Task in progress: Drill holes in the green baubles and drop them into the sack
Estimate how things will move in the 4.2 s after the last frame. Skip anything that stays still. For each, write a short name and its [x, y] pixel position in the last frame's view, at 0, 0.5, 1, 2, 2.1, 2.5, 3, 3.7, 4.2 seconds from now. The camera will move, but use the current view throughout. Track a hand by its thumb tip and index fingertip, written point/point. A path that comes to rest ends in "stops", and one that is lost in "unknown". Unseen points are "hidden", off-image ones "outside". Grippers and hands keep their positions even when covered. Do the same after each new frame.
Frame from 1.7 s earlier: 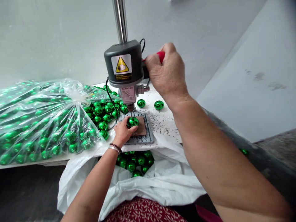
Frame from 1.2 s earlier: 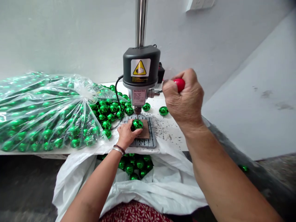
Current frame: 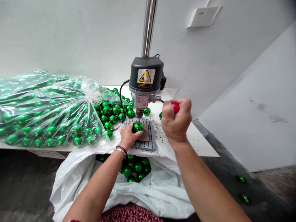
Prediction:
drill press lever with red knob: [175, 107] [179, 79] [179, 80] [180, 81] [180, 80] [179, 80] [180, 81] [177, 103] [172, 115]
green bauble: [138, 128] [132, 146] hidden hidden hidden hidden hidden hidden hidden
green bauble: hidden hidden [113, 133] [132, 127] [132, 126] [133, 126] [138, 127] stops
left hand: [141, 132]/[136, 125] [122, 135]/[124, 127] [115, 137]/[112, 127] [135, 130]/[131, 121] [135, 129]/[131, 121] [137, 129]/[134, 121] [141, 133]/[140, 123] [142, 132]/[141, 125] [142, 132]/[141, 127]
right hand: [166, 102]/[168, 103] [169, 79]/[175, 82] [170, 78]/[174, 81] [169, 77]/[177, 82] [168, 78]/[177, 82] [167, 76]/[177, 81] [168, 78]/[177, 81] [169, 97]/[172, 101] [165, 109]/[167, 111]

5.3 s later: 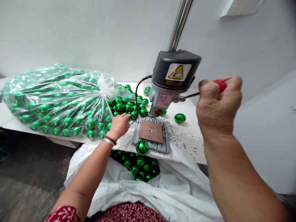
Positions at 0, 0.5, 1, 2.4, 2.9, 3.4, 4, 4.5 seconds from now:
drill press lever with red knob: [220, 86] [220, 86] [220, 87] [219, 91] [218, 95] [211, 110] [207, 115] [220, 90]
green bauble: hidden [131, 121] [145, 124] [153, 128] [153, 127] [152, 127] [152, 128] [141, 146]
left hand: [127, 125]/[132, 118] [136, 127]/[133, 113] [148, 123]/[146, 117] [157, 131]/[155, 124] [157, 131]/[155, 126] [156, 131]/[154, 129] [156, 132]/[154, 127] [132, 128]/[138, 121]
right hand: [203, 84]/[211, 86] [203, 82]/[209, 86] [201, 82]/[211, 87] [201, 86]/[211, 90] [204, 90]/[211, 93] [201, 103]/[204, 107] [197, 107]/[199, 109] [203, 86]/[211, 90]

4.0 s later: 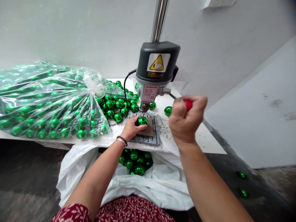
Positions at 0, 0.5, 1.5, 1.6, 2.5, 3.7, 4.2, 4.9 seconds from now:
drill press lever with red knob: [187, 105] [197, 80] [195, 82] [195, 82] [196, 83] [195, 82] [194, 89] [186, 104]
green bauble: [142, 122] [132, 141] hidden hidden hidden hidden hidden hidden
green bauble: hidden hidden [131, 118] [134, 119] [138, 120] [139, 120] [142, 121] [142, 122]
left hand: [146, 126]/[144, 121] [123, 124]/[128, 117] [135, 120]/[132, 113] [138, 122]/[135, 114] [142, 122]/[138, 114] [143, 120]/[139, 115] [146, 125]/[142, 116] [146, 126]/[143, 117]
right hand: [178, 97]/[180, 100] [183, 77]/[189, 80] [181, 78]/[187, 81] [183, 76]/[188, 81] [185, 74]/[188, 81] [179, 77]/[190, 81] [180, 83]/[188, 87] [177, 98]/[181, 101]

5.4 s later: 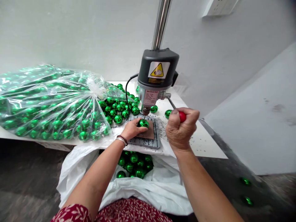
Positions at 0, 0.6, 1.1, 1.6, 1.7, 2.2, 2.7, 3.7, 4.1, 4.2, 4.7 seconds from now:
drill press lever with red knob: [181, 116] [195, 92] [195, 64] [190, 65] [190, 65] [190, 65] [190, 65] [190, 65] [190, 65] [190, 65] [193, 61]
green bauble: [143, 125] [153, 124] [153, 124] [202, 127] [194, 133] hidden hidden hidden hidden hidden hidden
green bauble: hidden hidden [122, 117] [121, 116] [120, 118] [121, 119] [122, 129] [112, 125] [124, 126] [127, 123] [136, 119]
green bauble: [168, 114] [168, 114] [168, 114] [168, 114] [168, 114] [168, 113] [159, 112] [124, 115] hidden hidden hidden
green bauble: [154, 109] [154, 109] [154, 109] [154, 109] [154, 109] [154, 109] [145, 111] [119, 116] hidden hidden hidden
left hand: [146, 129]/[144, 120] [143, 131]/[141, 119] [125, 122]/[125, 116] [123, 115]/[120, 113] [122, 117]/[119, 114] [124, 122]/[120, 114] [126, 130]/[119, 124] [110, 122]/[110, 119] [121, 120]/[124, 123] [125, 118]/[126, 120] [139, 119]/[136, 114]
right hand: [173, 112]/[176, 113] [185, 85]/[186, 90] [184, 56]/[183, 72] [190, 128]/[192, 124] [183, 134]/[183, 129] [166, 111]/[169, 107] [159, 112]/[162, 109] [121, 116]/[123, 110] [155, 119]/[152, 121] [174, 101]/[170, 103] [186, 53]/[183, 66]

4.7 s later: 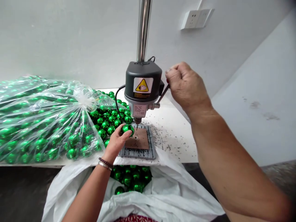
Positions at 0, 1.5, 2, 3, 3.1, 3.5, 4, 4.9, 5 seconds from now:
drill press lever with red knob: [176, 74] [184, 94] [181, 117] [181, 110] [181, 99] [182, 100] [182, 101] [178, 101] [178, 101]
green bauble: [128, 131] [137, 135] [137, 135] [136, 135] [135, 137] [134, 154] hidden hidden hidden
green bauble: hidden [110, 144] [110, 144] [110, 144] [110, 144] [112, 145] [115, 142] [132, 134] [132, 133]
left hand: [131, 131]/[128, 125] [140, 140]/[137, 130] [140, 140]/[136, 130] [140, 140]/[137, 132] [139, 142]/[137, 134] [117, 148]/[117, 139] [117, 145]/[114, 136] [136, 136]/[132, 128] [137, 137]/[132, 127]
right hand: [167, 68]/[167, 78] [174, 88]/[171, 97] [171, 108]/[170, 117] [169, 103]/[170, 109] [171, 91]/[172, 100] [173, 93]/[171, 99] [171, 95]/[172, 100] [168, 94]/[170, 99] [168, 94]/[171, 100]

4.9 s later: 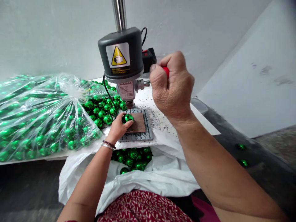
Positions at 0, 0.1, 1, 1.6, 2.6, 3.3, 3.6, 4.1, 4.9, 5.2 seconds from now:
drill press lever with red knob: [164, 72] [165, 72] [165, 72] [166, 84] [157, 112] [168, 65] [167, 70] [166, 71] stops
green bauble: [128, 120] [128, 119] [129, 117] [133, 119] [133, 120] [135, 150] hidden hidden hidden hidden
green bauble: hidden hidden hidden hidden hidden hidden [109, 120] [115, 126] [120, 121] [126, 119]
left hand: [132, 121]/[127, 114] [132, 121]/[128, 113] [133, 120]/[129, 112] [137, 124]/[134, 115] [136, 125]/[133, 116] [107, 125]/[111, 117] [109, 124]/[109, 116] [117, 130]/[115, 117] [122, 120]/[121, 115] [130, 121]/[127, 115]
right hand: [150, 64]/[155, 71] [151, 64]/[156, 72] [153, 65]/[158, 73] [154, 78]/[157, 83] [151, 106]/[152, 105] [156, 60]/[156, 67] [155, 63]/[158, 70] [153, 66]/[157, 72] [151, 65]/[155, 72] [150, 66]/[155, 71]

